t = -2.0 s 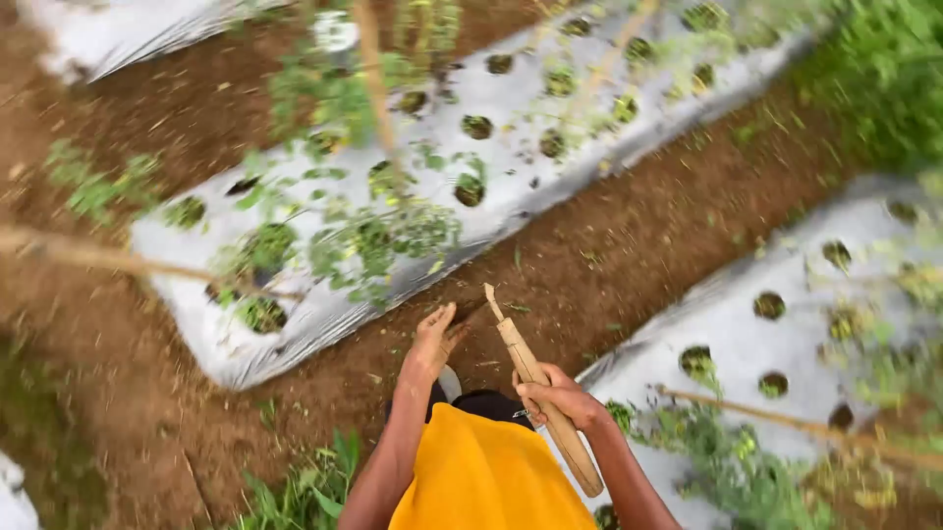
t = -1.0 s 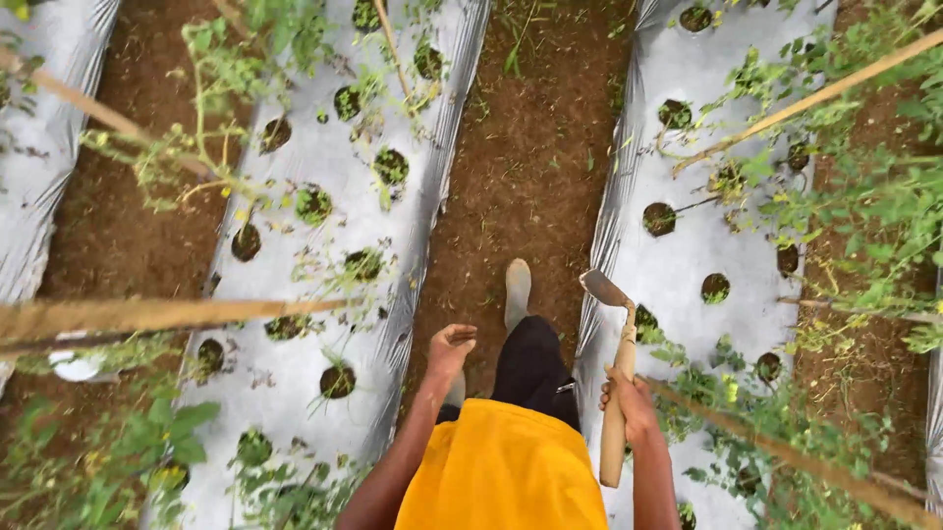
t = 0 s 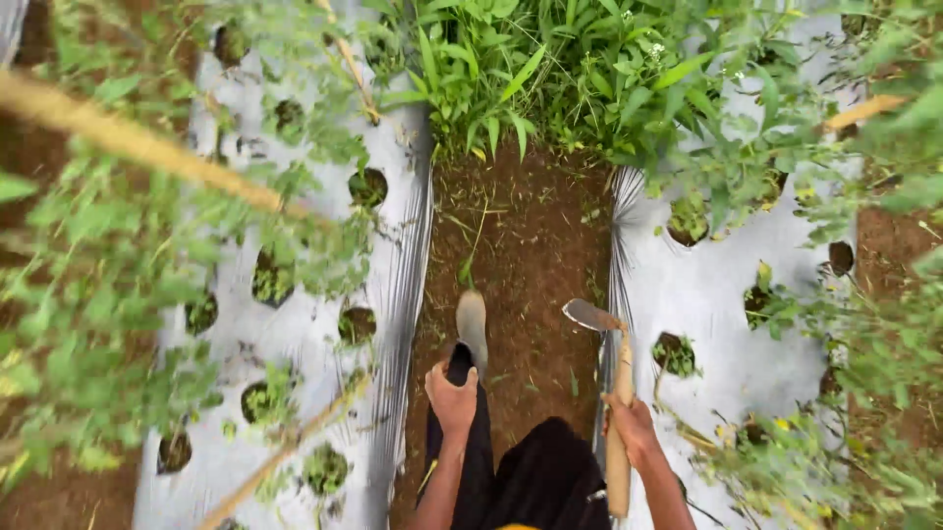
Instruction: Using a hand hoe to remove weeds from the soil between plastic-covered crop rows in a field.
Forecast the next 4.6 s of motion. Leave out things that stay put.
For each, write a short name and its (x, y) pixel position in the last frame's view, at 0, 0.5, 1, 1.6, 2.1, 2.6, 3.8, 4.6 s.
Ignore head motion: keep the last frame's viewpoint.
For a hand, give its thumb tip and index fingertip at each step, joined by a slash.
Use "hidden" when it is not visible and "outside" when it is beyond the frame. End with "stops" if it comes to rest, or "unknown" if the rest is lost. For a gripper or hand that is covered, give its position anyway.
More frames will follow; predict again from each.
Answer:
hand hoe with wooden handle: (622, 380) (564, 165) (511, 158) (506, 181) (509, 197) (484, 211) (512, 172) (519, 146)
clump of long-bladed grass weeds: (494, 106) (494, 106) (494, 106) (494, 106) (494, 106) (494, 106) (494, 106) (401, 139)
left hand: (473, 373)/(449, 362) (503, 206)/(498, 201) (470, 219)/(472, 208) (441, 179)/(440, 183) (449, 158)/(443, 167) (444, 170)/(440, 179) (496, 165)/(497, 160) (450, 143)/(451, 132)
right hand: (602, 396)/(603, 406) (555, 172)/(558, 179) (510, 142)/(509, 145) (494, 185)/(497, 186) (491, 206)/(498, 206) (477, 221)/(482, 220) (508, 168)/(506, 177) (506, 144)/(507, 152)

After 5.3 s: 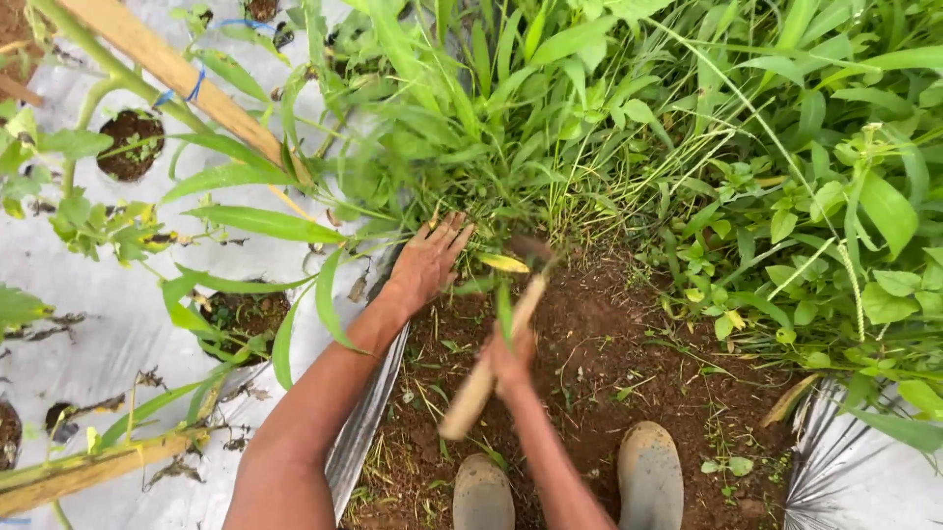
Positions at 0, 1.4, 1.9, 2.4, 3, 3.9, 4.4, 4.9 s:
hand hoe with wooden handle: (516, 321) (603, 294) (620, 287) (540, 320) (513, 346) (549, 324) (510, 342) (670, 275)
clump of long-bladed grass weeds: (346, 236) (343, 244) (343, 245) (343, 248) (342, 254) (349, 258) stops
branching grass stalk: hidden hidden (530, 287) (512, 315) (489, 345) (519, 356) (480, 341) (553, 329)
left hand: (455, 274)/(474, 226) (440, 249)/(460, 230) (440, 250)/(448, 237) (445, 249)/(458, 232) (441, 250)/(452, 234) (450, 253)/(452, 223) (437, 264)/(449, 255) (447, 257)/(450, 252)
right hand: (526, 308)/(534, 307) (573, 291)/(581, 297) (580, 287)/(591, 287) (518, 313)/(525, 314) (498, 355)/(507, 358) (530, 335)/(538, 339) (487, 362)/(495, 346) (601, 287)/(622, 282)

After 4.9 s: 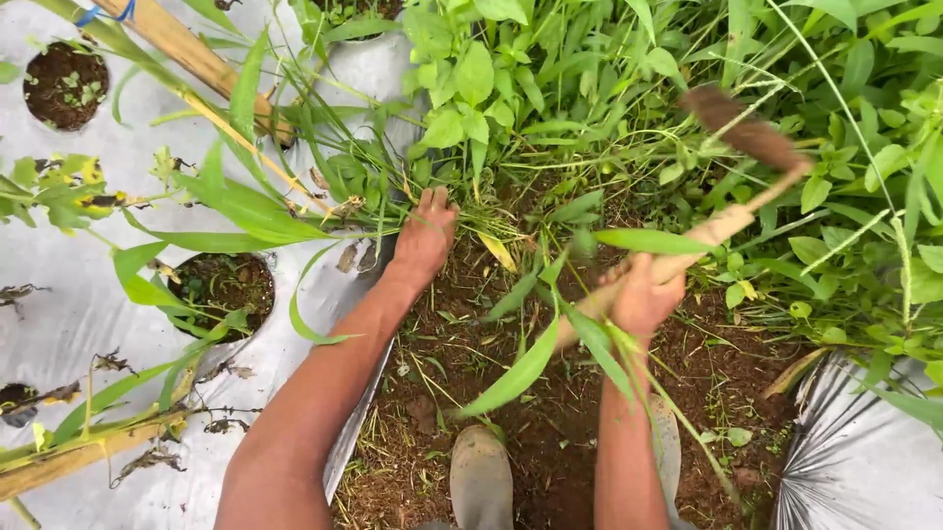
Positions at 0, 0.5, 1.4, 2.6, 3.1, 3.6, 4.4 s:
hand hoe with wooden handle: (690, 247) (579, 290) (634, 248) (515, 294) (533, 278) (575, 269) (638, 207)
clump of long-bladed grass weeds: (339, 228) (346, 226) (349, 226) (343, 234) (355, 244) (359, 266) (364, 313)
branching grass stalk: (560, 302) (498, 301) (512, 296) (485, 301) (490, 293) (512, 297) (531, 304)
left hand: (446, 222)/(450, 217) (442, 237)/(451, 220) (444, 235)/(454, 218) (447, 252)/(454, 228) (448, 267)/(457, 225) (446, 242)/(437, 227) (453, 273)/(446, 262)
right hand: (614, 258)/(636, 253) (545, 301)/(554, 302) (591, 268)/(598, 259) (497, 312)/(504, 309) (520, 284)/(521, 284) (547, 279)/(549, 282) (569, 247)/(576, 240)

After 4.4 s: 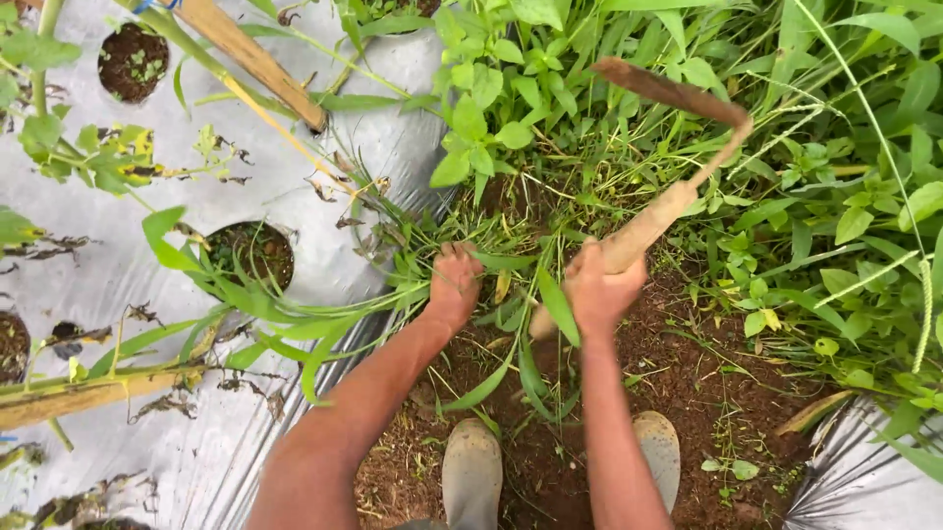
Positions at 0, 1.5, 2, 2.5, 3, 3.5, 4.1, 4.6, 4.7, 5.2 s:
hand hoe with wooden handle: (648, 224) (552, 293) (539, 339) (646, 253) (524, 339) (605, 266) (575, 285) (571, 285) (572, 282) (592, 239)
clump of long-bladed grass weeds: (376, 299) (420, 388) (421, 379) (426, 364) (388, 373) (397, 381) (379, 406) (364, 425) stops
branching grass stalk: (530, 309) (581, 294) (572, 314) (604, 291) (567, 303) (588, 296) (581, 307) (584, 299) (589, 297) (579, 292)
small broadleaf weed sprig: hidden (402, 206) (402, 206) (402, 206) (402, 206) (402, 206) (402, 206) (402, 206) (418, 207) (446, 219)
left hand: (465, 270)/(460, 258) (483, 308)/(480, 300) (502, 315)/(465, 266) (495, 304)/(490, 294) (447, 321)/(444, 313) (462, 332)/(456, 318) (468, 362)/(457, 326) (466, 237)/(456, 203) (474, 232)/(454, 205) (488, 231)/(488, 231)
right hand: (575, 257)/(583, 251) (540, 328)/(553, 296) (518, 349)/(520, 345) (599, 282)/(610, 275) (535, 319)/(519, 328) (561, 283)/(572, 274) (553, 305)/(556, 303) (551, 300)/(553, 303) (550, 300)/(552, 300) (551, 271)/(564, 260)

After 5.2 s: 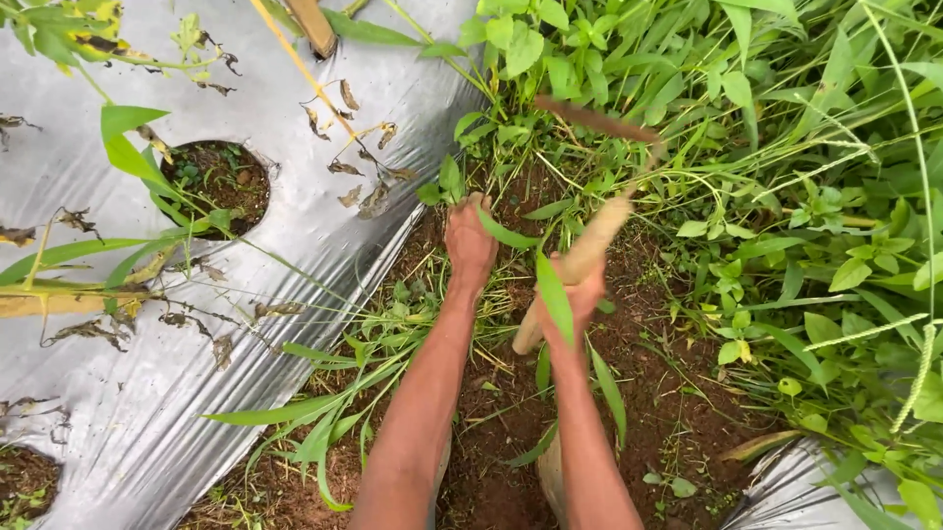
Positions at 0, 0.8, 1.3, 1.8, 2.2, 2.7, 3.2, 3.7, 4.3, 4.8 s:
hand hoe with wooden handle: (597, 236) (527, 272) (535, 286) (539, 281) (519, 287) (534, 281) (574, 268) (535, 279) (507, 286) (492, 282)
small broadleaf weed sprig: (446, 184) (427, 212) (431, 240) stops
left hand: (487, 206)/(486, 206) (447, 235)/(439, 234) (434, 266)/(421, 249) (438, 273)/(425, 263) (440, 272)/(431, 264) (438, 278)/(427, 265) (436, 275)/(431, 265) (437, 278)/(432, 267) (442, 279)/(433, 261) (436, 256)/(421, 243)
right hand: (548, 260)/(563, 252) (506, 294)/(511, 286) (511, 294)/(520, 291) (514, 290)/(521, 288) (497, 292)/(504, 288) (507, 294)/(511, 293) (527, 271)/(544, 269) (509, 281)/(523, 277) (481, 303)/(496, 297) (472, 297)/(487, 285)

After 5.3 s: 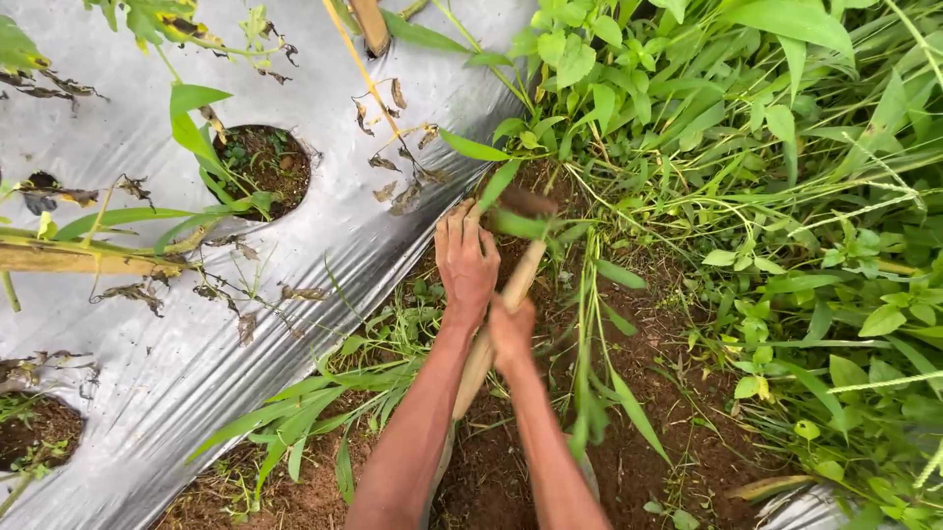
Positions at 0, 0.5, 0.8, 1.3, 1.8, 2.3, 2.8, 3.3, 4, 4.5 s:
hand hoe with wooden handle: (514, 290) (589, 281) (534, 283) (520, 313) (510, 322) (495, 337) (551, 311) (569, 288) (554, 290) (533, 350)
left hand: (475, 231)/(481, 208) (477, 239)/(475, 212) (473, 242)/(470, 217) (475, 244)/(478, 238) (475, 258)/(475, 256) (469, 273)/(467, 269) (463, 275)/(454, 234) (493, 285)/(488, 272) (460, 271)/(453, 240) (461, 241)/(463, 234)
right hand: (499, 301)/(505, 299) (545, 286)/(564, 276) (510, 308)/(530, 295) (497, 326)/(501, 324) (493, 337)/(499, 333) (482, 358)/(487, 346) (513, 320)/(520, 318) (550, 282)/(545, 297) (544, 284)/(541, 303) (519, 339)/(516, 354)

